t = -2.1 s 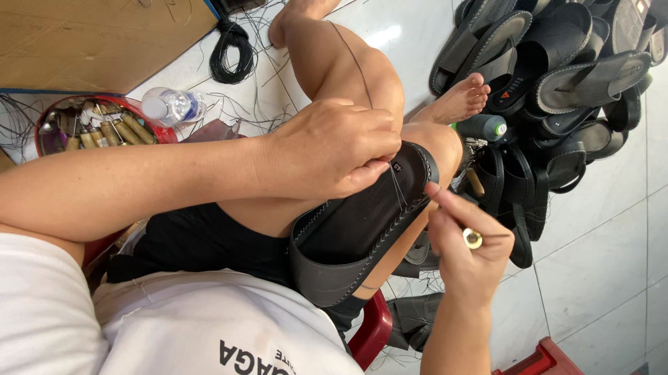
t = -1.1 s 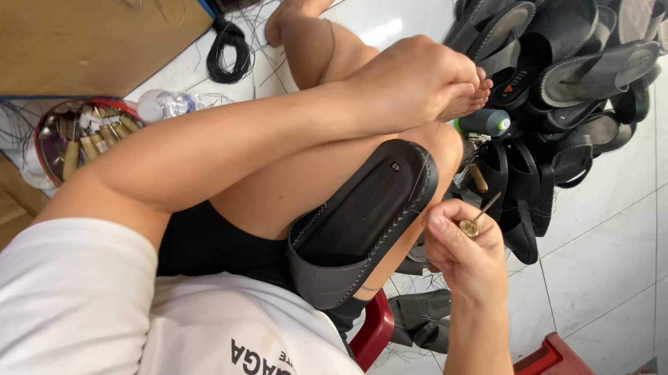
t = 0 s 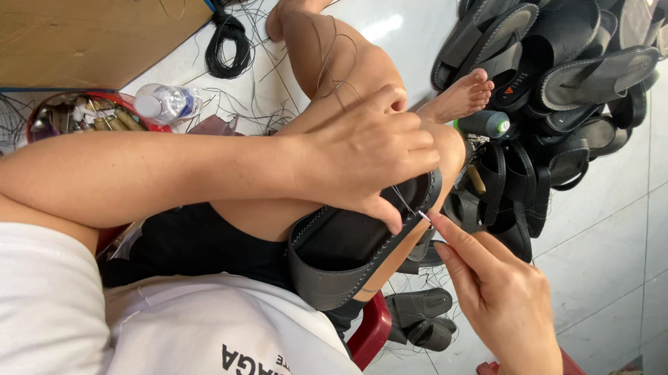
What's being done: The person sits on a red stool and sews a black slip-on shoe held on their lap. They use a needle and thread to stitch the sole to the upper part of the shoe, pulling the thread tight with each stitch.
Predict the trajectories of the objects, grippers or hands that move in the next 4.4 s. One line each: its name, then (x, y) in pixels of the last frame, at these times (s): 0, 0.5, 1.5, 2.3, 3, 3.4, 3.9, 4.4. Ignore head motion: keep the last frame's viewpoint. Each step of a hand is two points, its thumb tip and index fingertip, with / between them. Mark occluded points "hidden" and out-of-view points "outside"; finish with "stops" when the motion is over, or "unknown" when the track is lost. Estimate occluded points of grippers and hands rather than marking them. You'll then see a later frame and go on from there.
black slip-on sandal: (360, 231) (346, 247) (364, 229) (364, 235) (363, 232) stops
wooden-handled stitching awl: (428, 219) (447, 232) (442, 235) (510, 267) (535, 254) (484, 245) (449, 236) (444, 247)
dark sewing thread: (339, 83) (327, 94) (393, 202) (429, 215) (415, 204) (396, 207) (392, 201) (418, 219)
left hand: (401, 235)/(407, 168) (396, 236)/(388, 241) (367, 206)/(357, 207) (399, 195)/(397, 194) (412, 189)/(394, 178) (361, 219)/(328, 210) (360, 216)/(332, 199) (389, 238)/(351, 243)
right hand: (447, 253)/(435, 219) (435, 243)/(446, 214) (431, 242)/(445, 214) (497, 258)/(475, 265) (512, 253)/(508, 262) (447, 248)/(465, 221) (417, 238)/(452, 209) (418, 268)/(443, 231)

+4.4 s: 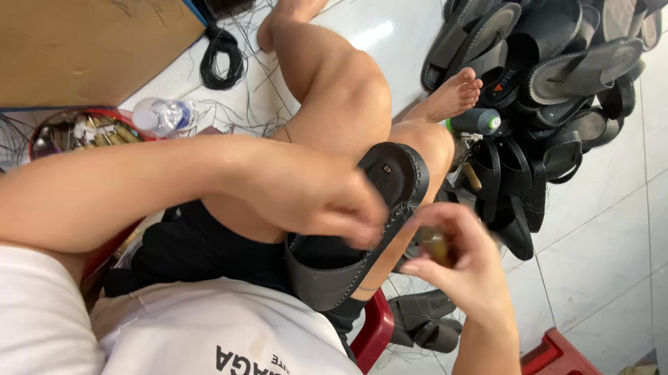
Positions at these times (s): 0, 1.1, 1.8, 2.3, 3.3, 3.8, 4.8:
black slip-on sandal: (344, 250) (344, 312) (372, 326) (371, 306) (375, 295) (373, 297) (414, 302)
wooden-handled stitching awl: (435, 243) (417, 226) (444, 301) (418, 304) (398, 299) (398, 314) (392, 329)
dark sewing thread: (402, 211) (362, 187) (340, 305) (323, 279) (359, 281) (356, 290) (295, 248)
left hand: (376, 231)/(341, 237) (308, 134)/(323, 104) (267, 287)/(300, 258) (244, 249)/(271, 226) (403, 293)/(419, 269) (399, 292)/(430, 267) (390, 297)/(395, 290)
right hand: (411, 264)/(433, 227) (389, 227)/(400, 203) (426, 287)/(447, 268) (396, 293)/(426, 273) (396, 322)/(399, 305) (393, 318)/(395, 311) (397, 337)/(397, 323)

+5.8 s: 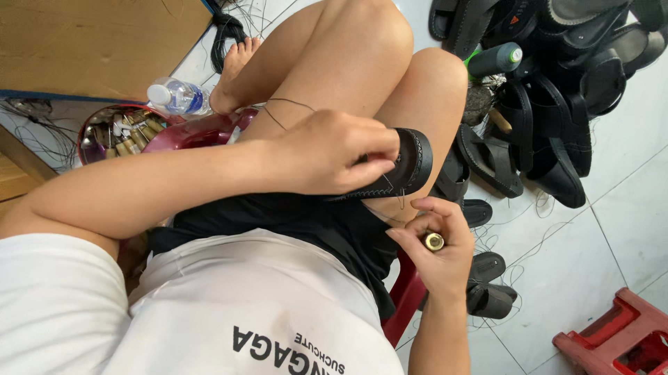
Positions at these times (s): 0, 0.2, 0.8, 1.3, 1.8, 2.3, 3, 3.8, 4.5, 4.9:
black slip-on sandal: (402, 169) (378, 168) (376, 164) (376, 164) (376, 164) (368, 170) (364, 169) (405, 154) (369, 167) (402, 161)
wooden-handled stitching awl: (432, 241) (415, 228) (530, 265) (434, 214) (421, 206) (408, 198) (412, 211) (419, 220) (445, 234) (459, 233)
dark sewing thread: (388, 182) (381, 175) (385, 184) (429, 152) (376, 165) (375, 171) (379, 172) (319, 101) (383, 174) (402, 194)
left hand: (388, 169)/(380, 169) (363, 159)/(354, 161) (363, 185)/(345, 176) (454, 92)/(466, 100) (406, 85)/(421, 78) (406, 181)/(428, 154) (411, 177)/(426, 157) (383, 193)/(383, 182) (378, 147)/(368, 135) (390, 171)/(374, 162)
right hand: (390, 229)/(416, 201) (387, 207)/(393, 200) (517, 246)/(516, 252) (404, 202)/(400, 204) (447, 219)/(452, 190) (418, 227)/(411, 200) (413, 220)/(413, 204) (416, 219)/(429, 191) (406, 239)/(418, 216) (441, 228)/(449, 233)

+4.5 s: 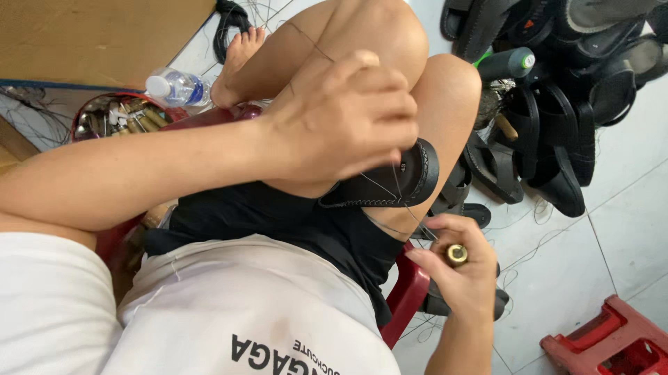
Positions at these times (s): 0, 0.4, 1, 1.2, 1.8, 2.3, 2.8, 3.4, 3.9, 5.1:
black slip-on sandal: (384, 182) (418, 177) (385, 172) (385, 172) (385, 172) (382, 180) (379, 182) (422, 172) (414, 171) (382, 172)
wooden-handled stitching awl: (454, 252) (467, 251) (450, 231) (452, 220) (420, 210) (424, 209) (429, 223) (429, 226) (475, 265) (463, 221)
dark sewing thread: (395, 185) (412, 206) (443, 150) (450, 134) (390, 114) (364, 57) (364, 57) (317, 108) (321, 118) (449, 139)
left hand: (395, 161)/(386, 150) (404, 186)/(389, 175) (491, 116)/(507, 122) (514, 69)/(498, 80) (427, 111)/(435, 103) (424, 195)/(438, 179) (418, 186)/(432, 178) (401, 205)/(400, 192) (393, 190)/(411, 187) (506, 106)/(517, 111)
right hand: (413, 253)/(427, 231) (449, 244)/(456, 249) (414, 233)/(414, 236) (420, 215)/(414, 223) (434, 241)/(428, 215) (440, 241)/(432, 212) (422, 226)/(428, 224) (430, 230)/(442, 204) (479, 277)/(458, 261) (429, 219)/(426, 226)

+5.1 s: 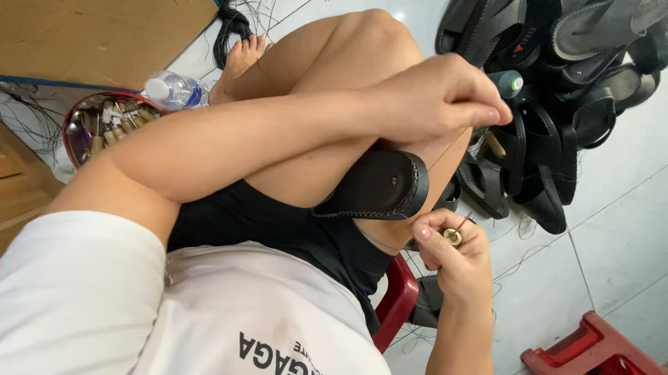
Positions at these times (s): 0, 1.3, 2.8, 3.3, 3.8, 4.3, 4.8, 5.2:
black slip-on sandal: (376, 185) (370, 194) (406, 190) (396, 185) (404, 195) (382, 192) (374, 184) (374, 184)
wooden-handled stitching awl: (453, 235) (437, 243) (417, 220) (433, 237) (489, 264) (456, 237) (512, 253) (457, 223)
dark sewing thread: (440, 156) (363, 76) (332, 114) (325, 108) (327, 109) (340, 109) (381, 208) (438, 143)
left hand: (495, 128)/(504, 133) (414, 203)/(427, 194) (388, 208)/(394, 192) (391, 218)/(397, 187) (397, 208)/(401, 200) (375, 178)/(354, 188) (355, 217)/(337, 221) (491, 78)/(482, 89)
right hand: (420, 232)/(417, 239) (426, 249)/(422, 231) (434, 253)/(424, 221) (420, 239)/(428, 214) (477, 262)/(458, 269) (415, 216)/(427, 197) (476, 255)/(486, 227) (426, 221)/(420, 229)

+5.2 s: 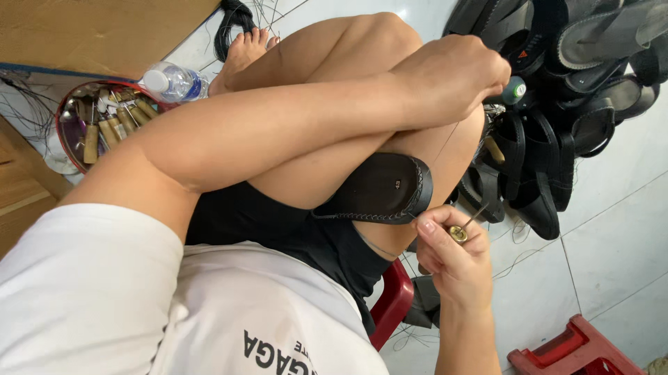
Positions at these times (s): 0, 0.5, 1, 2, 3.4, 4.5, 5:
black slip-on sandal: (378, 190) (378, 190) (370, 198) (412, 185) (413, 205) (414, 185) (414, 185)
wooden-handled stitching awl: (458, 232) (439, 228) (420, 224) (442, 242) (484, 281) (450, 246) (490, 246)
dark sewing thread: (443, 151) (383, 172) (339, 79) (339, 79) (309, 125) (418, 223) (439, 133)
left hand: (500, 88)/(490, 99) (413, 129)/(406, 76) (415, 210)/(423, 198) (389, 229)/(374, 234) (404, 211)/(410, 209) (400, 218)/(393, 237) (475, 34)/(439, 41)
right hand: (427, 228)/(421, 236) (458, 253)/(457, 217) (440, 263)/(429, 223) (428, 249)/(438, 226) (478, 273)/(455, 273) (439, 267)/(446, 238) (458, 248)/(453, 249)

